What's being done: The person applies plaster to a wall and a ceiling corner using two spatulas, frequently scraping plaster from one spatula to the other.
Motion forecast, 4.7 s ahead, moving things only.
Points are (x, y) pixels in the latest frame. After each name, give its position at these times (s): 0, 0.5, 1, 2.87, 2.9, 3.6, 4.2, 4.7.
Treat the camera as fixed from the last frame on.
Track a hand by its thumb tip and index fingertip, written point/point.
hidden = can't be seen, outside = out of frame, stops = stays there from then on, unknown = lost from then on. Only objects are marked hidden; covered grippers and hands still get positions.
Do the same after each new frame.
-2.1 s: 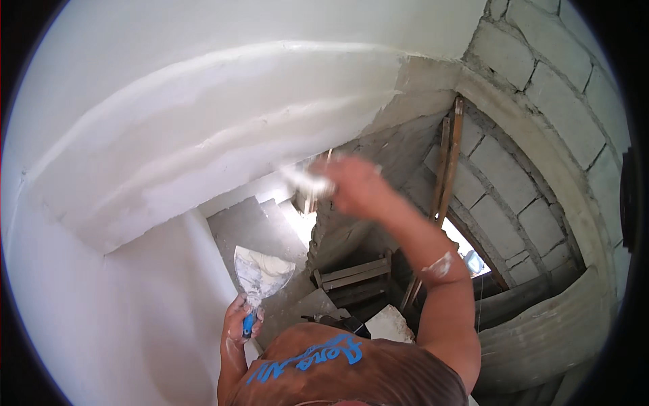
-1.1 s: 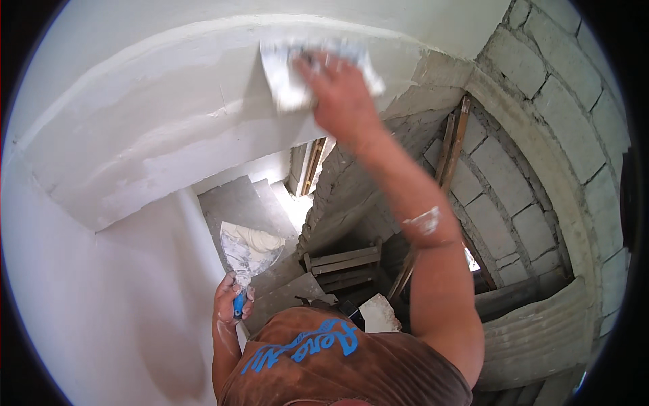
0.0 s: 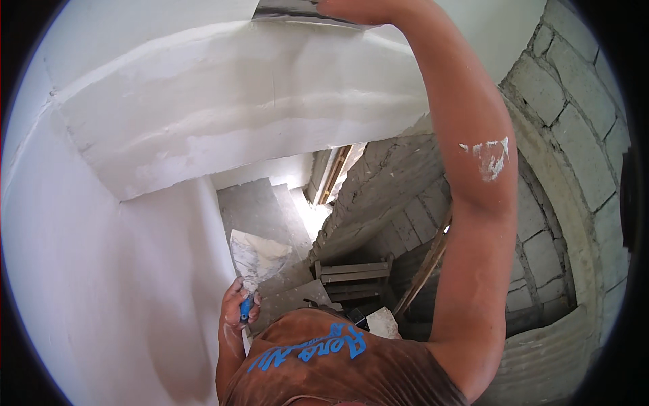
blue-handled putty knife: (257, 262) (258, 258) (253, 260) (242, 264) (242, 265) (241, 263) (236, 266) (241, 269)
wide rectangular plastering spatula: (299, 10) (307, 164) (267, 11) (268, 44) (266, 48) (208, 64) (217, 81) (226, 178)
left hand: (245, 290)/(249, 280) (246, 287)/(250, 278) (243, 290)/(249, 280) (237, 296)/(240, 286) (237, 296)/(241, 286) (237, 293)/(241, 285) (234, 296)/(236, 288) (237, 301)/(241, 289)
right hand: (331, 2)/(326, 4) (306, 181)/(288, 161) (310, 19)/(311, 19) (288, 52)/(269, 34) (288, 57)/(269, 39) (235, 72)/(211, 58) (221, 72)/(214, 58) (250, 181)/(230, 167)

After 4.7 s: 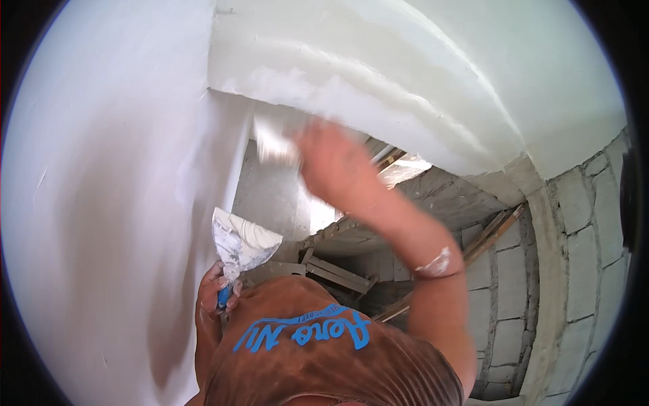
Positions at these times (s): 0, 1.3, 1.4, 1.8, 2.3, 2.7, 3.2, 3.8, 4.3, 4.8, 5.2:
blue-handled putty knife: (241, 245) (237, 246) (237, 246) (248, 240) (246, 241) (242, 244) (246, 242) (256, 248) (318, 264) (308, 247) (357, 256)
wide rectangular plastering spatula: (284, 142) (265, 182) (294, 161) (388, 95) (469, 77) (329, 265) (315, 363) (274, 380) (268, 365) (279, 345) (277, 348)
left hand: (224, 278)/(233, 265) (221, 278)/(230, 264) (219, 276)/(228, 264) (224, 271)/(234, 263) (220, 271)/(231, 260) (217, 272)/(225, 263) (222, 267)/(225, 261) (229, 264)/(233, 261) (296, 279)/(295, 272) (294, 259)/(294, 253) (338, 266)/(336, 265)
right hand: (310, 159)/(295, 133) (272, 190)/(264, 183) (312, 171)/(293, 152) (375, 109)/(367, 76) (465, 90)/(464, 53) (334, 268)/(334, 262) (316, 360)/(318, 364) (280, 377)/(282, 378) (278, 364)/(276, 366) (284, 345)/(284, 347) (282, 350)/(281, 353)

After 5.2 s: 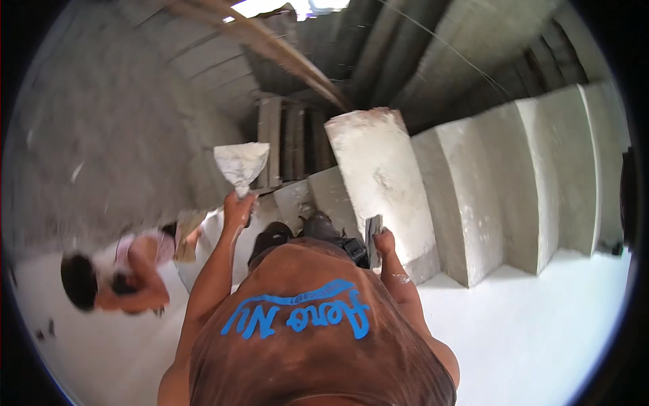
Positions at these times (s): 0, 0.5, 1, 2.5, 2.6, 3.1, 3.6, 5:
blue-handled putty knife: (241, 167) (339, 114) (363, 105) (311, 91) (308, 85) (308, 95) (305, 90) (283, 104)
wide rectangular plastering spatula: (373, 240) (344, 279) (357, 272) (354, 263) (355, 263) (357, 257) (354, 251) (327, 240)
plaster-covered mixing board: (382, 185) (382, 185) (385, 192) (368, 178) (368, 174) (367, 174) (369, 173) (365, 165)
left hand: (256, 194)/(256, 195) (331, 132)/(330, 126) (353, 114)/(351, 115) (310, 108)/(306, 108) (306, 111)/(303, 109) (298, 112)/(296, 109) (300, 108)/(298, 104) (277, 121)/(275, 117)
right hand: (375, 236)/(379, 234) (352, 278)/(351, 280) (365, 277)/(366, 275) (361, 268)/(361, 265) (362, 269)/(361, 266) (363, 261)/(361, 260) (361, 258)/(361, 254) (337, 244)/(334, 240)

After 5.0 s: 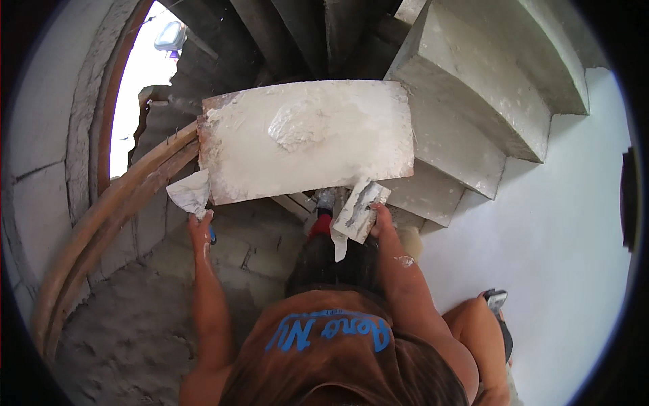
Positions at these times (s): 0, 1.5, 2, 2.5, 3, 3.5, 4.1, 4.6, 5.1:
blue-handled putty knife: (193, 196) (218, 189) (292, 180) (319, 185) (237, 186) (283, 238) (298, 295) (339, 341) (326, 365)
wide rectangular plastering spatula: (361, 210) (359, 210) (345, 197) (344, 193) (374, 159) (338, 214) (308, 281) (333, 321) (318, 293)
left hand: (209, 211)/(205, 208) (246, 210)/(240, 212) (289, 213)/(286, 202) (287, 204)/(286, 189) (244, 218)/(253, 214) (277, 270)/(290, 272) (312, 305)/(326, 297) (356, 345)/(365, 334) (357, 369)/(361, 355)
right hand: (372, 204)/(366, 201) (358, 206)/(359, 208) (362, 189)/(353, 187) (357, 179)/(349, 173) (394, 157)/(369, 147) (334, 187)/(322, 180) (316, 282)/(298, 287) (345, 306)/(332, 325) (330, 279)/(314, 291)

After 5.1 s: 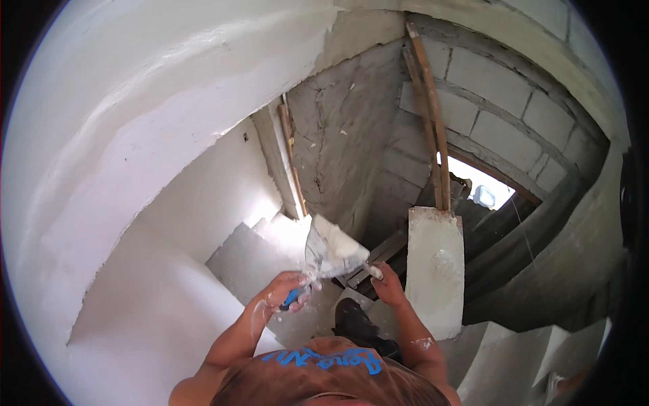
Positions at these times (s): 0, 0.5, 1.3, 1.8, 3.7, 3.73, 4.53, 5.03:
blue-handled putty knife: (329, 253) (285, 243) (262, 283) (264, 252) (281, 295) (281, 295) (282, 307) (284, 304)
wide rectangular plastering spatula: (363, 270) (356, 276) (426, 287) (343, 260) outside outside (286, 31) (304, 84)
left hand: (305, 278)/(316, 287) (301, 281)/(303, 280) (287, 310)/(286, 312) (280, 283)/(261, 279) (293, 319)/(281, 316) (294, 319)/(282, 316) (293, 330)/(280, 326) (293, 328)/(283, 325)
right hand: (372, 282)/(369, 267) (370, 265)/(360, 263) (428, 280)/(428, 280) (356, 244)/(346, 247) (318, 22)/(316, 3) (317, 23)/outside (303, 51)/(276, 34) (321, 105)/(297, 85)

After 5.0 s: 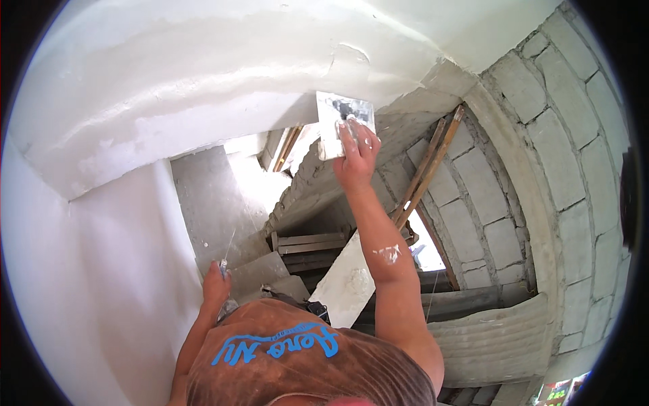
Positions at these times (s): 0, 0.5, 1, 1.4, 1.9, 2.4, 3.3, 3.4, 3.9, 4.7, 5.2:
blue-handled putty knife: (228, 251) (235, 251) (231, 231) (249, 203) (243, 210) (209, 209) (215, 220) (214, 215) (220, 199) (215, 199) (220, 228)
wide rectangular plastering spatula: (345, 124) (329, 81) (310, 149) (306, 214) (307, 213) (324, 150) (301, 102) (300, 118) (256, 226) (337, 144) (332, 68)
left hand: (227, 272)/(219, 266) (233, 272)/(225, 265) (234, 262)/(228, 261) (237, 228)/(248, 234) (243, 247)/(241, 232) (208, 231)/(200, 216) (215, 248)/(207, 235) (214, 245)/(205, 232) (215, 237)/(225, 239) (205, 232)/(200, 213) (213, 257)/(206, 239)
right hand: (345, 144)/(340, 125) (325, 98)/(312, 79) (312, 164)/(313, 147) (306, 229)/(306, 215) (318, 213)/(317, 199) (329, 169)/(336, 145) (298, 122)/(289, 102) (299, 138)/(290, 120) (279, 239)/(260, 231) (329, 180)/(333, 162) (324, 98)/(317, 67)

